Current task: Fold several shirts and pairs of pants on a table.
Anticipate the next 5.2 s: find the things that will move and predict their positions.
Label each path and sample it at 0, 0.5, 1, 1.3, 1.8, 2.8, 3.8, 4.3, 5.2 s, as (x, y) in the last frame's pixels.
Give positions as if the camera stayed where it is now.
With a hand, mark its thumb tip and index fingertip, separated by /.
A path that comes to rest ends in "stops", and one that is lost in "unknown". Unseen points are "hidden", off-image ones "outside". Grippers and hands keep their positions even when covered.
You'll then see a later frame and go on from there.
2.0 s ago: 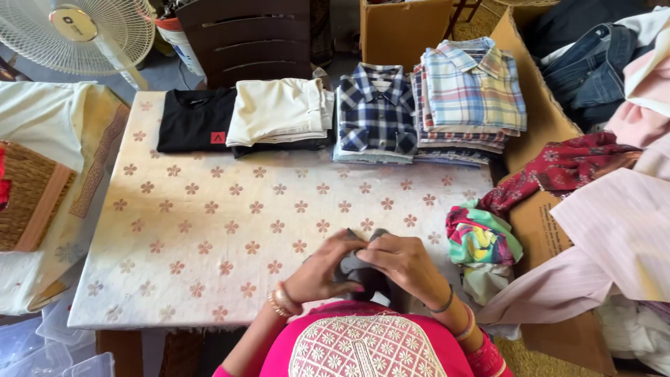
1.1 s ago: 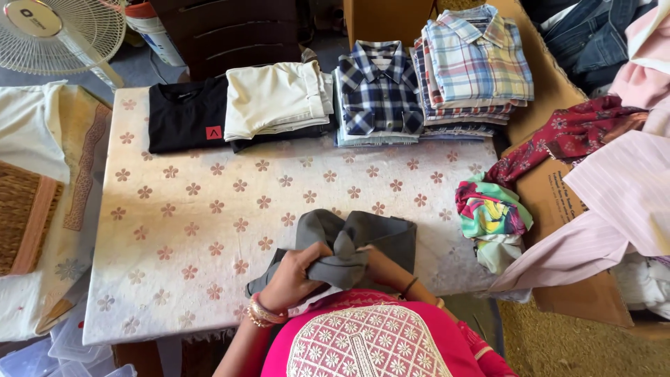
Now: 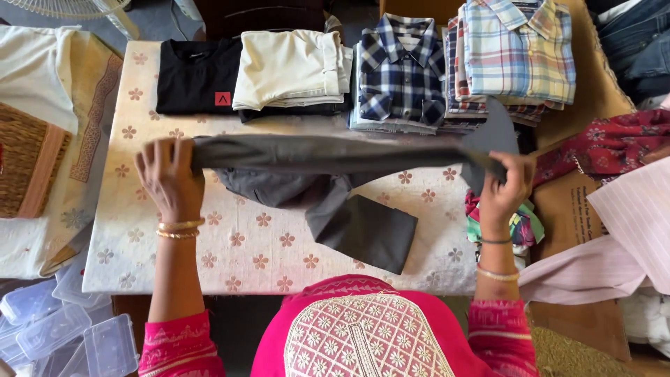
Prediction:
dark grey trousers: (330, 173) (321, 226) (313, 221) (321, 213) (332, 227) (332, 193) (324, 199) (320, 191) (342, 189)
left hand: (189, 150)/(190, 149) (233, 272)/(232, 269) (248, 213)/(220, 209) (235, 213)/(225, 204) (213, 240)/(206, 235) (224, 154)/(210, 145) (229, 204)/(202, 201) (227, 197)/(224, 195) (204, 191)/(202, 188)
right hand: (488, 166)/(495, 156) (414, 273)/(419, 267) (378, 218)/(382, 203) (452, 182)/(455, 184) (464, 216)/(464, 199) (427, 163)/(427, 156) (365, 223)/(367, 224) (313, 214)/(325, 195) (359, 194)/(368, 199)

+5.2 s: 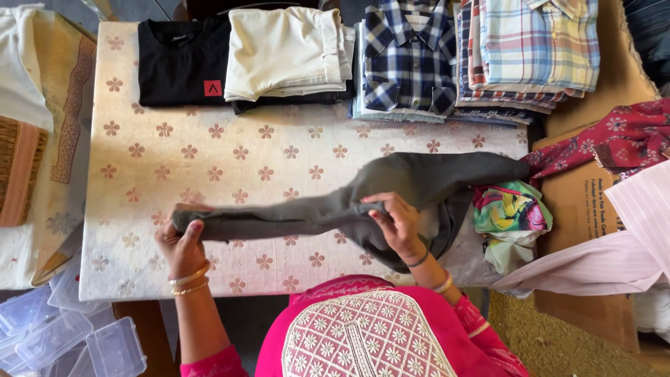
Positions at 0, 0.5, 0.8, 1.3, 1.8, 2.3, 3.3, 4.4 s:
dark grey trousers: (351, 207) (350, 222) (356, 216) (356, 199) (342, 198) (321, 212) (320, 208) (302, 207)
left hand: (201, 220)/(198, 214) (255, 192)/(232, 183) (329, 198)/(317, 192) (264, 185)/(260, 183) (228, 190)/(223, 194) (210, 199)/(205, 205) (198, 206)/(193, 214) (159, 208)/(151, 211)
right hand: (369, 211)/(379, 214) (337, 183)/(343, 184) (330, 191)/(336, 186) (402, 206)/(405, 199) (407, 200)/(410, 190) (413, 240)/(417, 232) (426, 211)/(432, 202) (519, 198)/(524, 190)

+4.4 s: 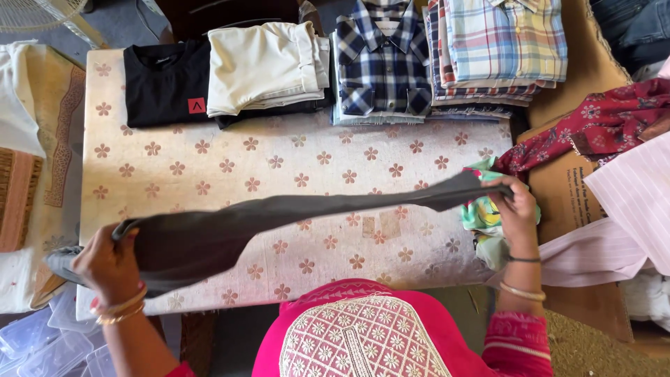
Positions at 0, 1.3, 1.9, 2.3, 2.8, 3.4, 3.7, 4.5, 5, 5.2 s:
dark grey trousers: (272, 215) (311, 209) (312, 205) (318, 209) (320, 205) (318, 205) (318, 206) (312, 203) stops
left hand: (132, 224)/(125, 228) (210, 237)/(186, 247) (150, 208)/(127, 205) (190, 223)/(165, 215) (265, 242)/(268, 234) (264, 252)/(263, 244) (263, 255)/(261, 253) (242, 213)/(215, 200) (191, 214)/(164, 226) (194, 217)/(172, 222)
right hand: (488, 192)/(492, 184) (460, 193)/(465, 177) (526, 187)/(520, 180) (486, 217)/(483, 206) (423, 233)/(425, 221) (448, 235)/(443, 231) (451, 234)/(446, 229) (402, 196)/(415, 175) (312, 174)/(312, 149) (301, 178)/(305, 161)

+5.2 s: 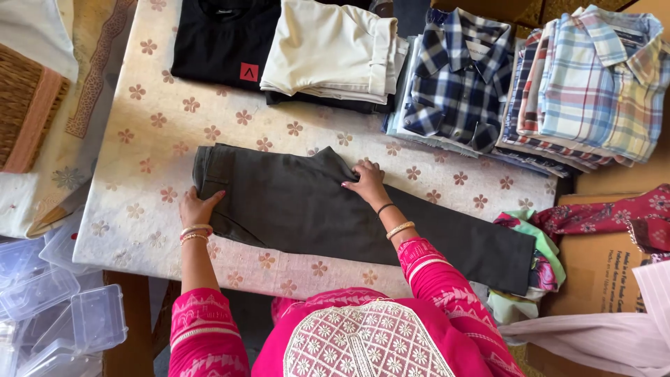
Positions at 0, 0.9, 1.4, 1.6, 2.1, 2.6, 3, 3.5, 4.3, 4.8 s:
left hand: (224, 193)/(199, 192) (330, 210)/(329, 184) (360, 250)/(370, 225) (354, 270)/(367, 245) (351, 274)/(368, 256) (355, 272)/(372, 257) (356, 269)/(372, 253) (354, 259)/(365, 237) (266, 186)/(251, 170) (311, 168)/(323, 153)
right hand: (344, 185)/(353, 170) (354, 229)/(357, 203) (389, 244)/(393, 221) (390, 221)/(395, 202) (347, 235)/(339, 212) (415, 228)/(425, 207) (450, 253)/(471, 235) (476, 261)/(504, 251) (468, 242)/(474, 233) (360, 191)/(363, 169)

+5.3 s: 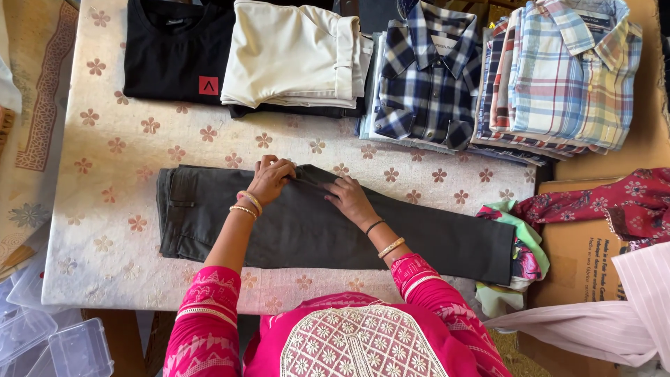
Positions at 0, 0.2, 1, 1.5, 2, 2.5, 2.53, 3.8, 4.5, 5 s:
dark grey trousers: (322, 222) (322, 223) (319, 224) (319, 224) (321, 225) (326, 231) (326, 231) (338, 229) (331, 230) (292, 226)
left hand: (287, 181)/(292, 175) (286, 185)/(292, 178) (295, 177)/(292, 176) (288, 177)/(293, 162) (317, 198)/(302, 169) (316, 195)/(304, 169) (315, 195)/(303, 168) (353, 193)/(354, 188) (371, 240)/(373, 213) (304, 214)/(332, 218)
right hand: (327, 198)/(323, 183) (326, 196)/(327, 191) (333, 188)/(338, 181) (333, 185)/(338, 178) (345, 182)/(344, 172) (389, 214)/(404, 191) (399, 216)/(416, 194) (510, 257)/(535, 252) (509, 256)/(521, 256) (362, 244)/(360, 227)

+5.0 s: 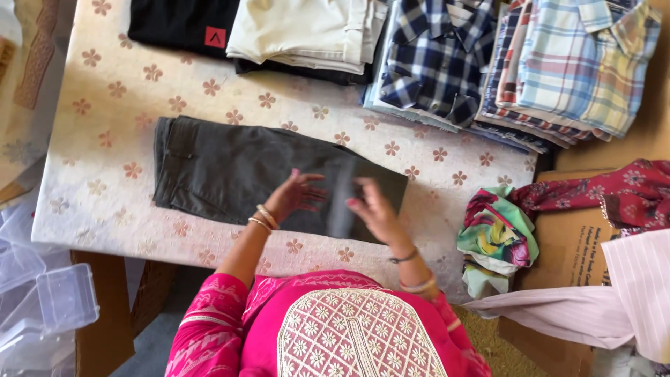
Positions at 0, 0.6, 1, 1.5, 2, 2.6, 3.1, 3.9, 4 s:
left hand: (295, 170)/(323, 179) (293, 190)/(286, 175) (294, 190)/(287, 173) (306, 192)/(306, 175) (306, 192)/(299, 175) (298, 187)/(297, 172) (295, 185)/(294, 172) (319, 197)/(306, 170) (318, 197)/(305, 170)
right hand: (350, 202)/(349, 185) (363, 224)/(372, 209) (366, 244)/(369, 224) (381, 236)/(371, 220) (387, 242)/(393, 225) (368, 189)/(387, 165) (374, 223)/(395, 199) (377, 207)/(384, 200) (380, 206)/(384, 199)

